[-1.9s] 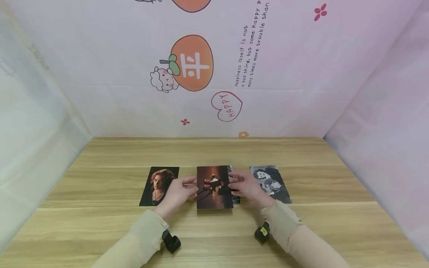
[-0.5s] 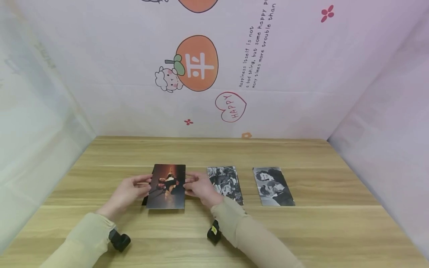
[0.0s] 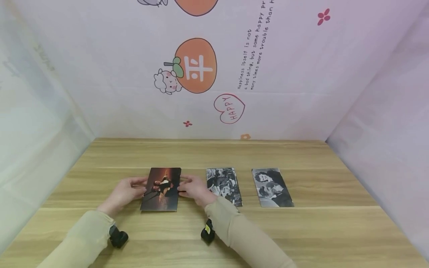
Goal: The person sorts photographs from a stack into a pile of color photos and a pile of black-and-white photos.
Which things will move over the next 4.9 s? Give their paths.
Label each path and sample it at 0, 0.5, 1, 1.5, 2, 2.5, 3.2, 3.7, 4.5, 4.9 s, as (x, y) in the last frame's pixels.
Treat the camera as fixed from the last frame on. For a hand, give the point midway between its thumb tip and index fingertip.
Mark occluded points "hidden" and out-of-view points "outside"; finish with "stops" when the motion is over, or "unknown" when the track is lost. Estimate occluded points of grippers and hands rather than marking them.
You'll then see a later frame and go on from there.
left hand: (150, 184) (151, 184) (152, 184) (151, 183) (161, 182) (178, 181) (195, 180) (206, 183) (209, 184) (211, 185)
right hand: (183, 182) (183, 183) (184, 184) (186, 181) (193, 179) (203, 181) (226, 180) (237, 178) (241, 181) (241, 181)

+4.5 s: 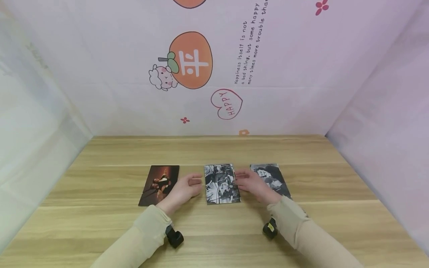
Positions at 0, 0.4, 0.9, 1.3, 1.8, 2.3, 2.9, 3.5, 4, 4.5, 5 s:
black-and-white photo of a busy scene: (222, 184) (222, 184) (222, 184) (221, 184) (221, 184) (226, 186) (242, 184) (259, 180) (268, 180) stops
left hand: (207, 182) (209, 183) (210, 183) (210, 184) (209, 185) (214, 187) (230, 184) (247, 179) (255, 178) (256, 178) (258, 181)
right hand: (239, 177) (240, 177) (240, 177) (240, 176) (240, 177) (245, 178) (260, 175) (277, 174) (284, 174) (287, 175) (287, 176)

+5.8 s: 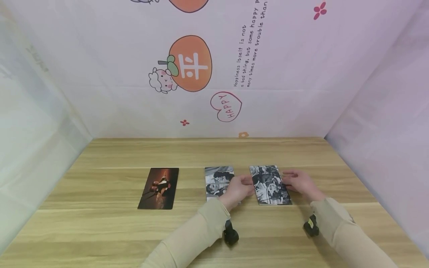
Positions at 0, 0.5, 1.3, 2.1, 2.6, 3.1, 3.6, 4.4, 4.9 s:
left hand: (257, 183) (251, 180) (234, 182) (215, 180) (208, 178) (205, 179) (207, 180) (209, 182) (211, 182)
right hand: (287, 177) (280, 175) (262, 178) (247, 181) (244, 179) stops

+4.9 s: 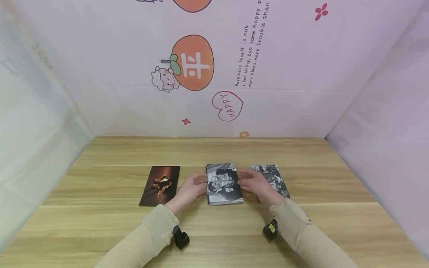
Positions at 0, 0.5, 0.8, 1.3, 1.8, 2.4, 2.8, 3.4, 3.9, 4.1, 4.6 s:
black-and-white photo of a couple by window blinds: (224, 183) (225, 184) (228, 186) (237, 187) (251, 185) (263, 185) (268, 184) stops
left hand: (212, 180) (213, 182) (215, 184) (224, 183) (238, 181) (249, 180) (253, 182) (257, 183) stops
right hand: (243, 177) (245, 177) (247, 177) (255, 177) (269, 177) (279, 177) (284, 177) stops

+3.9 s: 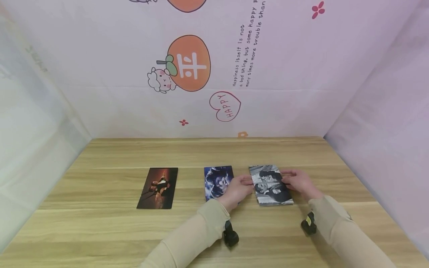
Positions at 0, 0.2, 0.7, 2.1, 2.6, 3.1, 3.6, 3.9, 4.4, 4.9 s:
left hand: (258, 183) (258, 183) (257, 181) (231, 182) (215, 180) (207, 179) stops
right hand: (285, 177) (285, 178) (286, 178) (263, 176) (251, 177) (244, 177) (241, 178) stops

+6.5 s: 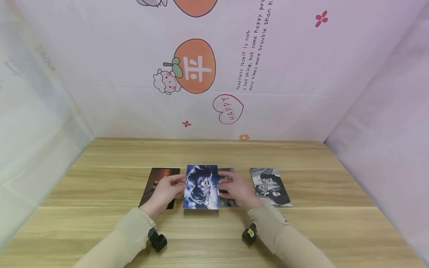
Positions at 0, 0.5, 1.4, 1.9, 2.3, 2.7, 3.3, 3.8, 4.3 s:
blue-toned color photo: (202, 187) (182, 185) (160, 186) stops
left hand: (190, 180) (171, 179) (150, 182) (151, 184) (151, 184) (150, 183) (152, 177) (165, 175) (180, 176)
right hand: (222, 179) (203, 177) (182, 180) (181, 182) (182, 182) (182, 182) (184, 177) (192, 177) (202, 179)

